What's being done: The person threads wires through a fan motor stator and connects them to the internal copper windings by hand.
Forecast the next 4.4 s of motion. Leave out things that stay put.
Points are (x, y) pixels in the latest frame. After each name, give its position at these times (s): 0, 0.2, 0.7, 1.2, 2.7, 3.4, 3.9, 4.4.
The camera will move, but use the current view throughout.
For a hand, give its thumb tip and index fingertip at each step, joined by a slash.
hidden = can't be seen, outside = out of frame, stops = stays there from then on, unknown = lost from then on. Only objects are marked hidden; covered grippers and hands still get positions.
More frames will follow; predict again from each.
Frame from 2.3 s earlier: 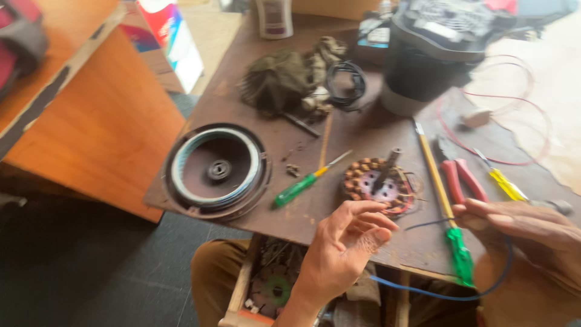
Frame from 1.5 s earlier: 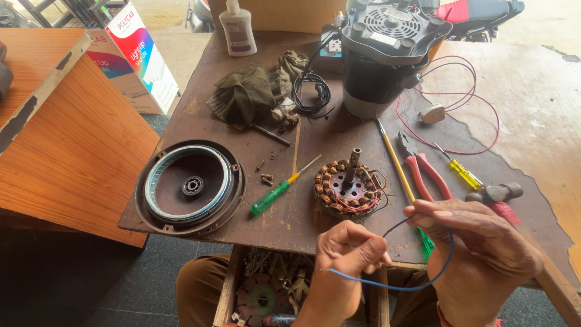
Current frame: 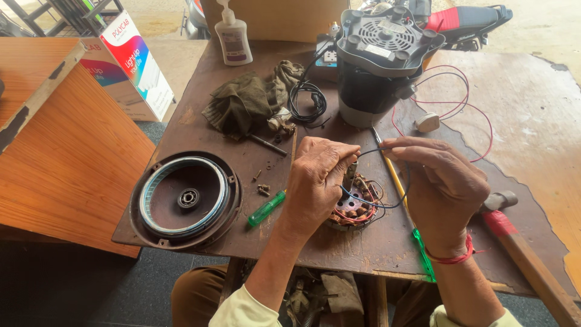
blue wire: (402, 198) (404, 195) (411, 198) (412, 194) (401, 187) (383, 182) stops
left hand: (355, 158)/(357, 145) (355, 161)/(358, 145) (357, 166)/(358, 152) (355, 167)/(359, 156) (355, 159)/(362, 150) (359, 157)/(363, 147) (358, 158)/(364, 149) (364, 174)/(365, 150)
right hand: (403, 150)/(396, 150) (405, 148)/(397, 151) (411, 150)/(403, 155) (413, 154)/(403, 158) (396, 149)/(392, 151) (380, 143)/(374, 138) (373, 146)/(369, 138) (380, 146)/(375, 140)

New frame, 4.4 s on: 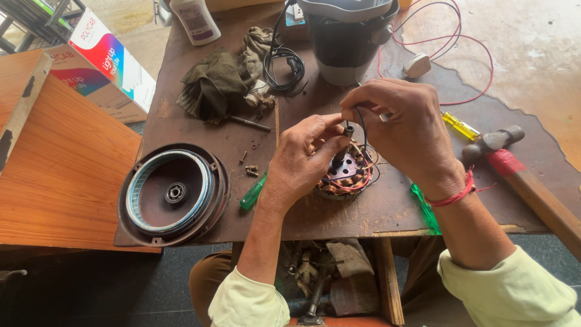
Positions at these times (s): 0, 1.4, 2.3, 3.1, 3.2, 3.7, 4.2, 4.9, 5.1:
blue wire: (365, 145) (357, 175) (352, 154) (337, 166) (339, 162) (348, 168) (337, 152) (369, 166) (372, 164)
fan motor stator with copper windings: (343, 171) (339, 171) (334, 173) (337, 174) (339, 174) (343, 172) (340, 173) (333, 183) (331, 183)
left hand: (345, 140)/(344, 114) (331, 141)/(341, 123) (330, 140)/(339, 124) (331, 136)/(333, 121) (333, 136)/(337, 122) (337, 132)/(342, 117) (338, 133)/(340, 113) (346, 141)/(335, 138) (344, 138)/(333, 139)
right hand: (355, 107)/(347, 102) (352, 127)/(340, 122) (343, 124)/(333, 119) (345, 129)/(338, 127) (344, 120)/(340, 119) (352, 121)/(344, 121) (341, 128)/(342, 123) (335, 178)/(344, 162) (336, 168)/(342, 156)

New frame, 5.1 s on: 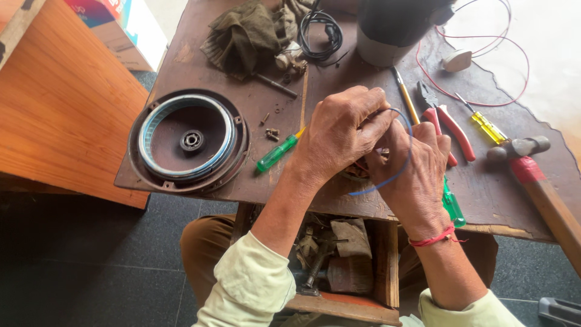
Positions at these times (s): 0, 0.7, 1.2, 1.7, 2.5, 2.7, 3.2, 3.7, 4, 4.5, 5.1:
blue wire: (410, 145) (405, 150) (408, 152) (443, 113) (418, 98) (418, 98) (438, 126) (434, 109) (404, 150) (379, 114) (348, 115)
fan motor stator with copper windings: (365, 158) (363, 159) (364, 163) (362, 161) (364, 166) (362, 169) (340, 143) (363, 164) (372, 162) (377, 155) (368, 153)
left hand: (392, 112)/(379, 111) (384, 117)/(392, 105) (390, 116)/(400, 86) (402, 95)/(398, 80) (405, 123)/(410, 113) (404, 127)/(416, 109) (422, 127)/(426, 121) (417, 122)/(399, 117) (401, 133)/(400, 117) (402, 117)/(404, 97) (380, 121)/(389, 118)
right hand: (368, 145)/(377, 133) (380, 152)/(381, 136) (382, 149)/(377, 128) (384, 150)/(381, 137) (392, 166)/(379, 155) (392, 162)/(385, 154) (395, 164)/(387, 146) (396, 164)/(393, 157) (393, 169)/(389, 164) (410, 167)/(408, 162) (406, 177)/(409, 173)

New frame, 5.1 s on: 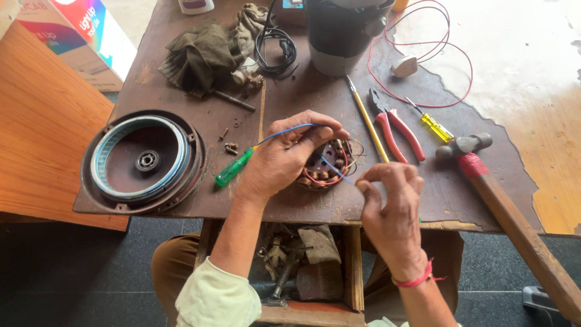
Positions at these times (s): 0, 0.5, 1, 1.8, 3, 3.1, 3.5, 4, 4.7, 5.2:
blue wire: (304, 126) (311, 130) (311, 151) (315, 156) stops
fan motor stator with copper windings: (322, 163) (327, 162) (335, 153) (329, 159) (323, 154) (321, 153) (324, 155) (321, 154) stops
short thin black wire: (354, 167) (354, 167) (364, 160) (367, 166) (357, 166) stops
left hand: (331, 131)/(340, 128) (333, 142)/(344, 133) (339, 160)/(328, 126) (346, 196)/(345, 179) (344, 166)/(340, 162) (344, 170)/(343, 152) (347, 165)/(343, 159) (342, 166)/(340, 158) (341, 162)/(337, 163) (341, 167)/(338, 169)
right hand: (367, 183)/(368, 179) (364, 174)/(369, 162) (372, 171)/(374, 165) (381, 168)/(375, 158) (363, 171)/(365, 161) (361, 169)/(365, 161) (364, 171)/(366, 165) (361, 172)/(360, 165) (361, 168)/(367, 166) (360, 170)/(366, 167)

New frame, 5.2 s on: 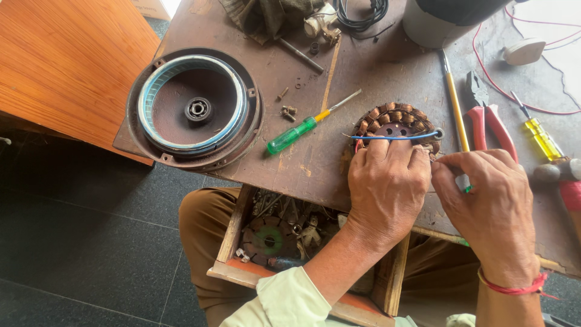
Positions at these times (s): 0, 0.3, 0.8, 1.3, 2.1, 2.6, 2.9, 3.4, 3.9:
fan motor stator with copper windings: (393, 138) (394, 137) (390, 135) (398, 138) (416, 146) (425, 145) (427, 146) (419, 148) (422, 148)
short thin black wire: (433, 161) (434, 162) (437, 168) (439, 167) (448, 169) (450, 169) (454, 171) (454, 174) (456, 178)
left hand: (419, 160)/(414, 161) (422, 160)/(413, 161) (418, 155)/(410, 160) (422, 162)/(418, 152) (440, 173)/(461, 155) (459, 168)/(459, 164) (458, 174)/(469, 161) (447, 175)/(458, 163) (436, 181)/(461, 166)
right hand: (437, 168)/(446, 166) (438, 169)/(445, 164) (444, 180)/(449, 159) (454, 178)/(468, 158) (462, 180)/(471, 169) (471, 181)/(478, 173) (475, 182)/(481, 174) (474, 185)/(481, 175) (486, 196)/(481, 179)

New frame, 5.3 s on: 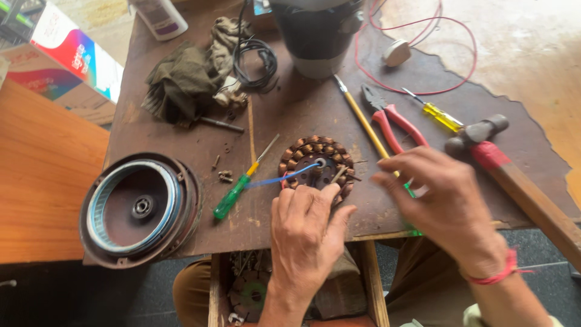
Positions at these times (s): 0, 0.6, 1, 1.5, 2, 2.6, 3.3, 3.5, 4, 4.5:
fan motor stator with copper windings: (317, 170) (306, 175) (303, 174) (300, 171) (298, 168) (297, 167) (297, 169) (296, 169) (299, 171) (308, 173)
left hand: (352, 212)/(338, 186) (338, 203)/(330, 186) (332, 202)/(326, 184) (328, 200)/(323, 181) (328, 195)/(322, 181) (330, 194)/(322, 182) (327, 192)/(321, 183) (327, 198)/(322, 186) (329, 189)/(325, 182) (335, 198)/(329, 184)
right hand: (381, 178)/(384, 164) (345, 188)/(350, 182) (349, 186)/(348, 175) (342, 183)/(341, 171) (343, 178)/(346, 172) (339, 175)/(345, 172) (340, 173)/(345, 166) (342, 170)/(342, 160) (348, 158)/(350, 154) (380, 166)/(388, 161)

